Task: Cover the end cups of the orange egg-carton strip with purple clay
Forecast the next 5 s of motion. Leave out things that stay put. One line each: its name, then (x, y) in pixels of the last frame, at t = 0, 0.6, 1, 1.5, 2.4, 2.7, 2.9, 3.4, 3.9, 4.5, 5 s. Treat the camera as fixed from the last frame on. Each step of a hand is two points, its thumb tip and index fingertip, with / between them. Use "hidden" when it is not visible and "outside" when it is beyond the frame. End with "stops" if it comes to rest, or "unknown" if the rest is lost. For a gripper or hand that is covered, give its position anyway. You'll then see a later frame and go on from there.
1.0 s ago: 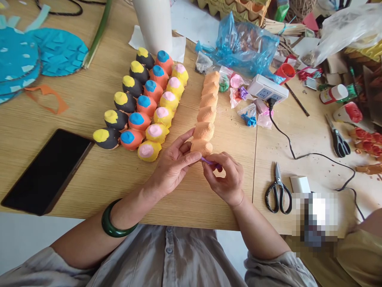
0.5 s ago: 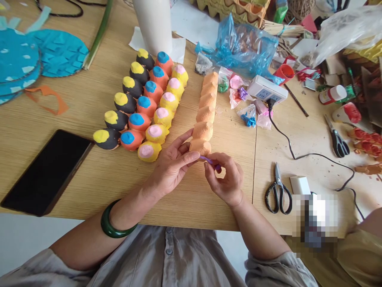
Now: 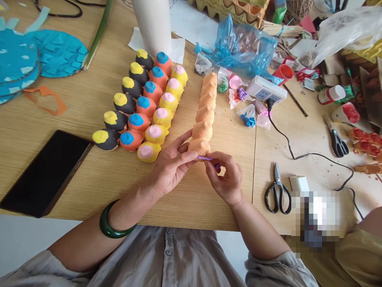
orange egg-carton strip: (205, 114) (204, 114) (204, 115) (205, 114) (210, 121) (212, 122) (212, 124) (215, 119) (221, 118) (223, 119) (220, 121)
small purple clay lump: (218, 168) (217, 164) (216, 160) hidden hidden hidden hidden hidden hidden (213, 165) (212, 166)
left hand: (197, 151)/(198, 129) (196, 150)/(198, 130) (195, 149)/(197, 130) (196, 149)/(198, 131) (200, 156)/(201, 135) (204, 162)/(207, 134) (206, 165)/(206, 134) (206, 168)/(208, 138) (208, 161)/(205, 141) (209, 161)/(207, 147) (206, 158)/(201, 152)
right hand: (207, 160)/(207, 156) (206, 159)/(207, 155) (206, 159)/(208, 152) (210, 154)/(209, 153) (215, 149)/(212, 160) (220, 148)/(218, 159) (218, 149)/(216, 161) (218, 151)/(215, 163) (213, 151)/(213, 167) (210, 150)/(208, 167) (207, 155)/(205, 167)

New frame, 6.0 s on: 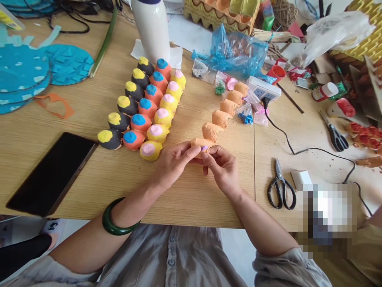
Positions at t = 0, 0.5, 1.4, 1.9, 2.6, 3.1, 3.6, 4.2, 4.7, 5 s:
orange egg-carton strip: (223, 115) (235, 103) (241, 94) (240, 117) (265, 110) (274, 119) (277, 119) (235, 131) (223, 123) (219, 122)
purple clay band: (204, 148) (201, 152) (197, 151) (205, 150) (204, 155) (201, 155) (203, 155) (198, 150) (205, 153) (210, 154)
left hand: (201, 146)/(206, 150) (201, 148)/(201, 152) (200, 144)/(200, 140) (205, 152)/(209, 139) (207, 155)/(207, 139) (206, 154)/(205, 140) (204, 152)/(204, 135) (207, 156)/(203, 133) (205, 156)/(206, 140) (204, 160)/(206, 142)
right hand: (201, 151)/(202, 159) (194, 158)/(197, 165) (196, 156)/(198, 161) (215, 142)/(214, 154) (208, 149)/(210, 157) (203, 150)/(205, 162) (204, 150)/(207, 163) (207, 147)/(212, 160) (211, 142)/(215, 156) (213, 143)/(216, 155)

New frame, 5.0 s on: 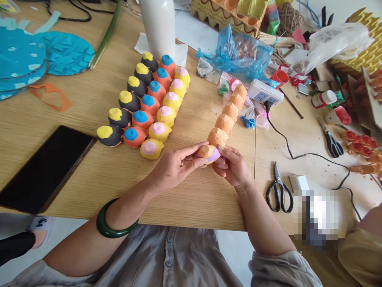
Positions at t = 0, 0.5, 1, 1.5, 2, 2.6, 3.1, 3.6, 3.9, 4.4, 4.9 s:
orange egg-carton strip: (224, 124) (223, 124) (237, 122) (238, 128) (243, 128) (249, 127) (242, 129) (248, 133) (246, 131) (234, 131) (232, 132)
purple clay band: (213, 155) (217, 163) (216, 159) (210, 167) (220, 174) (203, 180) (208, 164) (200, 178) (199, 172) (204, 164) (203, 166)
left hand: (207, 162)/(209, 143) (206, 164)/(215, 150) (213, 172)/(212, 157) (211, 165)/(206, 171) (211, 177)/(215, 178) (211, 169)/(202, 181) (209, 168)/(210, 172) (208, 164)/(197, 177) (206, 155)/(199, 173) (201, 146)/(202, 163) (201, 145)/(200, 163)
right hand: (218, 145)/(219, 157) (222, 149)/(222, 158) (229, 148)/(232, 159) (228, 157)/(226, 164) (234, 162)/(228, 166) (226, 169)/(225, 169) (228, 160)/(226, 165) (222, 170)/(218, 167) (220, 167)/(219, 168) (221, 159)/(220, 166) (217, 159)/(221, 167)

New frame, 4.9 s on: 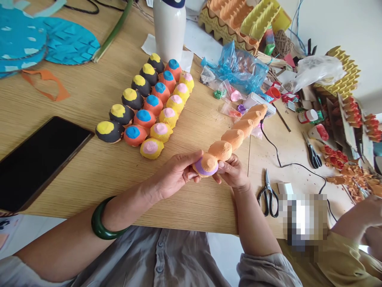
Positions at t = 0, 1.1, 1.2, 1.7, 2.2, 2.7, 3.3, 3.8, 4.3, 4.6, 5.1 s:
orange egg-carton strip: (233, 139) (251, 137) (252, 138) (262, 141) (274, 167) (263, 150) (265, 167) (272, 155) (274, 185) (268, 156) (246, 129)
purple clay band: (204, 169) (203, 159) (202, 159) (201, 156) (193, 158) (202, 157) (193, 157) (205, 159) (204, 158) (203, 157) (211, 157)
left hand: (205, 149)/(201, 165) (211, 160)/(208, 148) (211, 159)/(208, 148) (210, 160)/(208, 140) (206, 157)/(205, 141) (209, 162)/(207, 136) (207, 159)/(204, 137) (206, 159)/(211, 136) (205, 158)/(209, 141) (205, 151)/(208, 139) (212, 161)/(212, 143)
right hand: (218, 163)/(219, 171) (209, 156)/(213, 173) (207, 157)/(212, 175) (209, 157)/(211, 175) (198, 166)/(204, 178) (208, 160)/(206, 181) (198, 167)/(201, 174) (208, 163)/(208, 179) (201, 168)/(195, 174) (203, 162)/(202, 181) (219, 152)/(218, 167)

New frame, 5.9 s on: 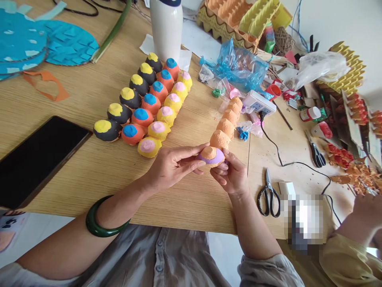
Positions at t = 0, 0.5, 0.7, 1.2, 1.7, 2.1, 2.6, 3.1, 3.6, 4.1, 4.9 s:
orange egg-carton strip: (224, 130) (227, 133) (227, 128) (234, 127) (229, 122) (220, 132) (218, 137) (221, 130) (217, 124) (211, 126) (213, 113)
purple clay band: (214, 159) (206, 156) (208, 156) (211, 157) (221, 163) (209, 160) (205, 163) (207, 157) (201, 147) (204, 158) hidden
left hand: (207, 164)/(213, 145) (209, 164)/(210, 145) (208, 162)/(211, 145) (208, 160)/(212, 145) (206, 167)/(220, 152) (194, 138)/(205, 154) (202, 153)/(200, 158) (209, 161)/(205, 159) (204, 155)/(201, 148) (210, 162)/(205, 162) (216, 146)/(220, 139)
right hand: (222, 148)/(223, 160) (217, 149)/(218, 163) (217, 148)/(219, 163) (218, 149)/(217, 164) (227, 152)/(223, 163) (221, 149)/(221, 160) (216, 152)/(218, 160) (218, 148)/(216, 157) (216, 148)/(215, 140) (217, 140)/(215, 149) (227, 145)/(221, 139)

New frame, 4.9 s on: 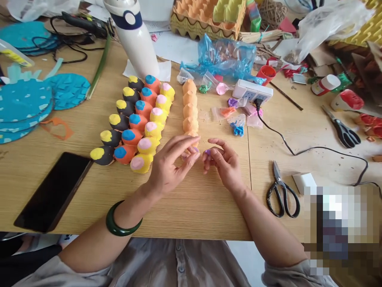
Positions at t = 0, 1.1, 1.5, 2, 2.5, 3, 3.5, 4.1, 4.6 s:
small purple clay lump: (208, 152) (198, 161) (197, 161) (198, 159) (207, 151) (211, 152) (207, 151) (207, 157) (207, 162)
left hand: (197, 152)/(201, 143) (199, 163)/(202, 156) (197, 161)/(201, 158) (194, 158)/(197, 159) (191, 151)/(191, 150) (192, 151)/(193, 150) (196, 159)/(201, 158) (199, 165)/(202, 168) (195, 156)/(195, 161)
right hand: (210, 147)/(207, 141) (200, 158)/(200, 161) (199, 159)/(198, 163) (200, 156)/(199, 160) (210, 147)/(207, 152) (210, 151)/(207, 148) (207, 151)/(202, 143) (207, 150)/(199, 146) (195, 167)/(194, 158)

